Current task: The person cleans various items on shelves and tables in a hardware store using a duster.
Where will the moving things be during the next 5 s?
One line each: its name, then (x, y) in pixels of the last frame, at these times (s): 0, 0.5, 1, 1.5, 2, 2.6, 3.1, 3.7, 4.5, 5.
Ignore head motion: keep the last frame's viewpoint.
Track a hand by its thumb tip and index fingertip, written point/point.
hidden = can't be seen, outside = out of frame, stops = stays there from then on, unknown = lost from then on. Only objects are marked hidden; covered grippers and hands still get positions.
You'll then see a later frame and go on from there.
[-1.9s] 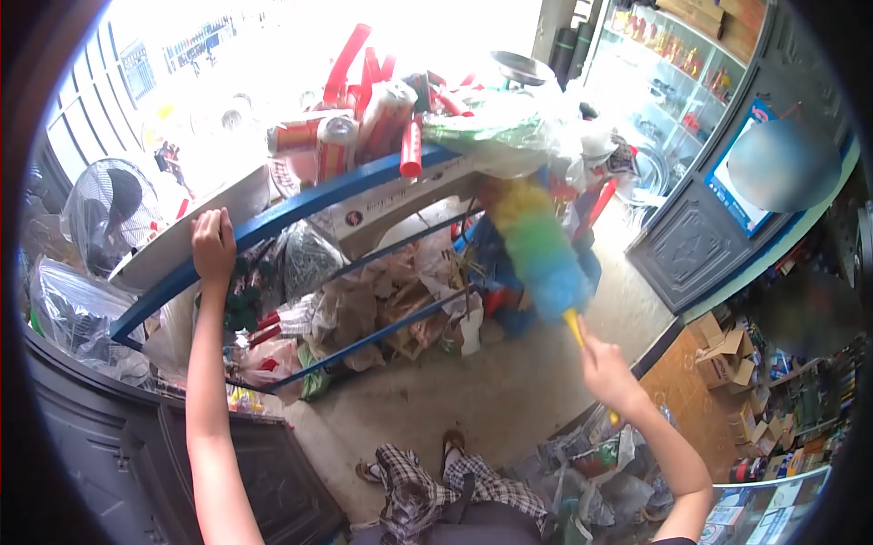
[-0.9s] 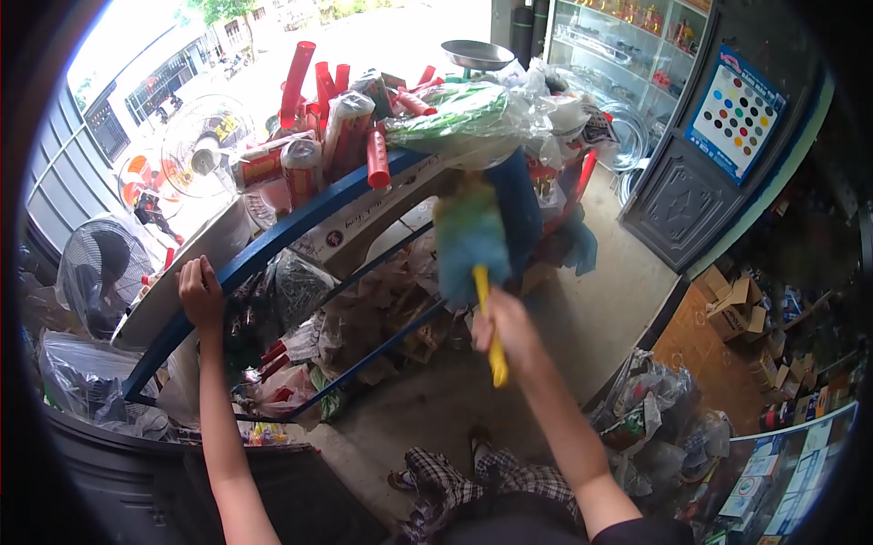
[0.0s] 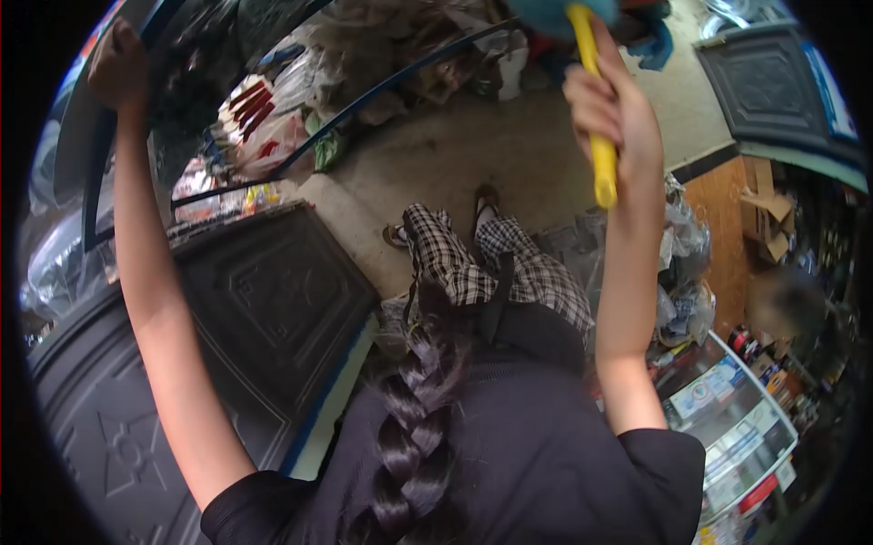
rainbow feather duster: (573, 14) outside (538, 222) (456, 76) (341, 149) (364, 135) (451, 133) (474, 223) (455, 242) (430, 268)
right hand: (608, 44)/(602, 18) (589, 52)/(564, 40) (571, 299)/(564, 311) (482, 139)/(486, 147) (382, 170)/(391, 182) (399, 176)/(409, 188) (485, 197)/(487, 196) (491, 263)/(511, 258) (439, 300)/(439, 309) (426, 314)/(430, 325)

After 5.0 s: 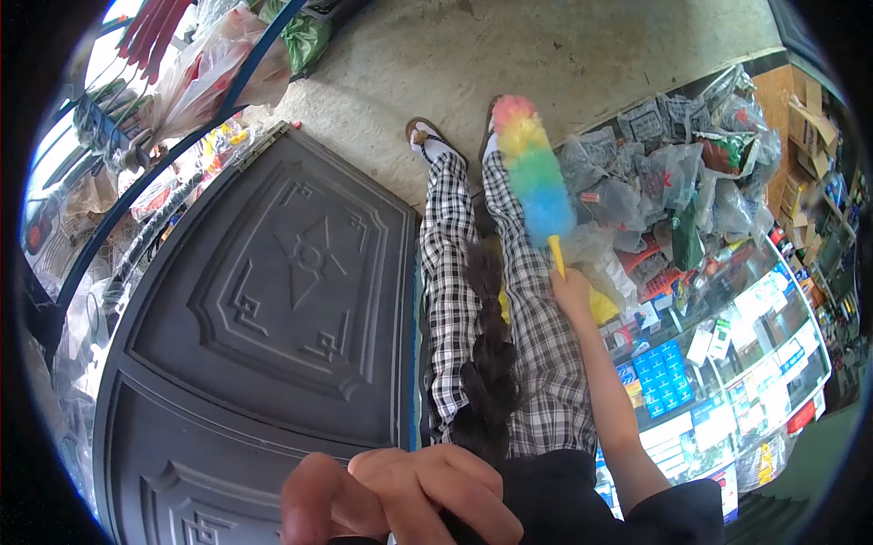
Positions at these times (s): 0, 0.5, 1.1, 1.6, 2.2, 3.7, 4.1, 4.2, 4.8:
rainbow feather duster: (540, 193) (522, 176) (494, 40) outside (421, 24) hidden hidden hidden (331, 71)
left hand: outside/(268, 528) (437, 282)/(399, 263) (368, 177)/(344, 170) (323, 107)/(311, 111) (258, 128)/(253, 133) unknown
right hand: (553, 270)/(557, 282) (535, 278)/(557, 278) (534, 115)/(537, 136) (465, 28)/(463, 45) (464, 97)/(463, 114) unknown

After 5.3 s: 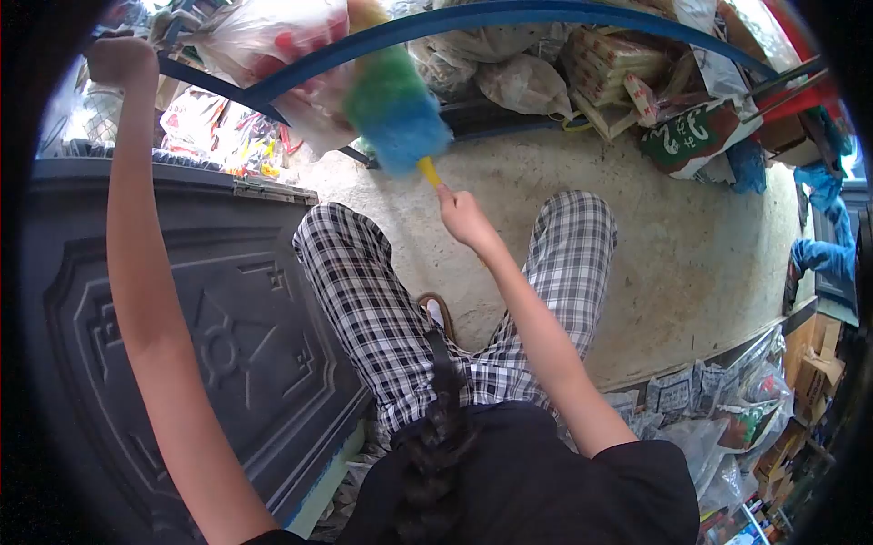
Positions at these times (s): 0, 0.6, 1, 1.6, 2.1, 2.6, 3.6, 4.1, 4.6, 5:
rainbow feather duster: (398, 116) (438, 136) (438, 77) (428, 122) (413, 121) (399, 144) (400, 129) (476, 182) (541, 179) (603, 218)
right hand: (440, 184)/(446, 212) (461, 201)/(460, 226) (459, 175)/(458, 211) (449, 196)/(449, 217) (414, 183)/(418, 203) (407, 203)/(411, 225) (435, 171)/(444, 185) (546, 270)/(549, 282) (548, 281)/(537, 302) (581, 319)/(566, 340)

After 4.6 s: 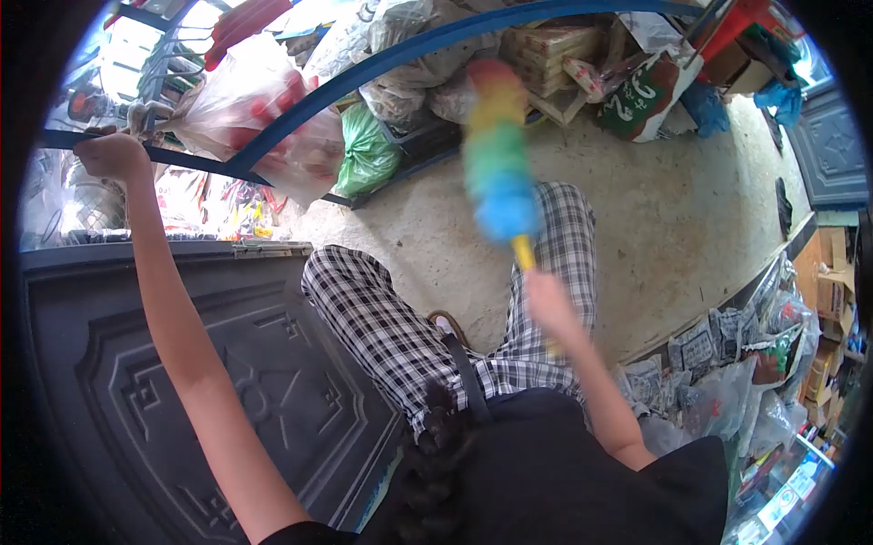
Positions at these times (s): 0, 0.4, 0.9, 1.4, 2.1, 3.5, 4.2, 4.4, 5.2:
rainbow feather duster: (502, 184) (567, 203) (527, 181) (340, 114) (346, 81) (338, 80) (313, 71) (310, 29) (354, 131)
left hand: (94, 131)/(96, 142) (86, 147)/(90, 147) (66, 162)/(88, 138) (59, 170)/(85, 143) (63, 161)/(90, 137) (65, 155)/(90, 134) (70, 137)/(93, 120) (70, 139)/(92, 122) (67, 144)/(93, 124)
right hand: (531, 273)/(528, 294) (572, 299)/(563, 322) (556, 310)/(551, 332) (368, 184)/(374, 195) (357, 145)/(356, 163) (372, 146)/(375, 170) (334, 104)/(328, 114) (330, 74)/(326, 92) (337, 131)/(347, 146)

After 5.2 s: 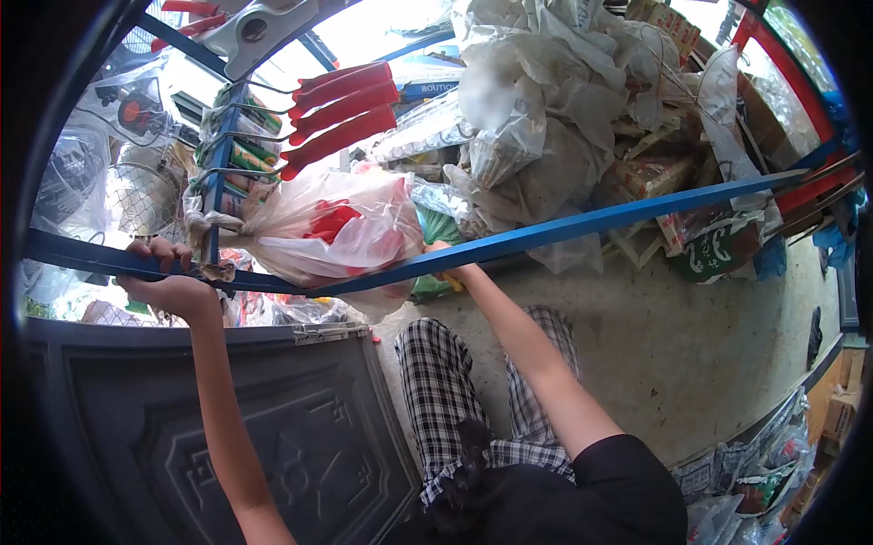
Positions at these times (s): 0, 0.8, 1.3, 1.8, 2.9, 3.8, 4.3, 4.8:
rainbow feather duster: (439, 256) (455, 153) (403, 169) hidden (394, 179) (383, 158) (377, 177) (579, 84)
right hand: (423, 253)/(430, 271) (503, 307)/(506, 268) (426, 229)/(431, 222) (410, 213)/(412, 212) (435, 213)/(431, 200) (417, 219)/(416, 241) (427, 228)/(428, 246) (536, 203)/(526, 218)

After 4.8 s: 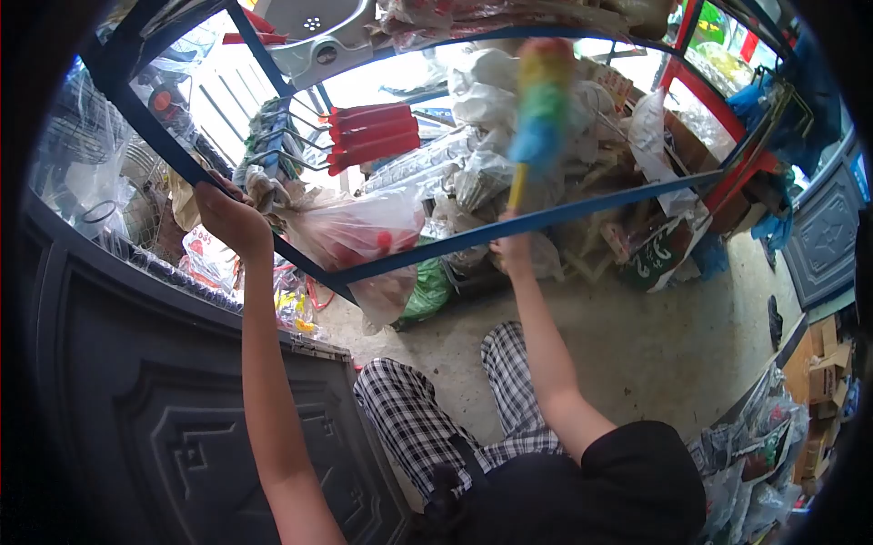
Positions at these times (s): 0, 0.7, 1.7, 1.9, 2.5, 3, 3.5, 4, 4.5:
rainbow feather duster: (539, 125) (718, 372) (652, 85) (641, 59) (618, 76) (461, 81) (681, 116) (732, 66) (700, 31)
left hand: (200, 184)/(228, 182) (197, 188)/(214, 182) (194, 181)/(220, 175) (195, 183)/(221, 181) (193, 181)/(217, 178) (190, 184)/(213, 179) (190, 188)/(213, 185) (184, 192)/(206, 182) (186, 179)/(206, 169)
right hand: (511, 211)/(504, 223) (674, 473)/(669, 474) (658, 122)/(651, 132) (621, 85)/(616, 89) (617, 90)/(623, 103) (544, 103)/(549, 109) (690, 180)/(680, 196) (710, 124)/(703, 132) (687, 75)/(681, 78)

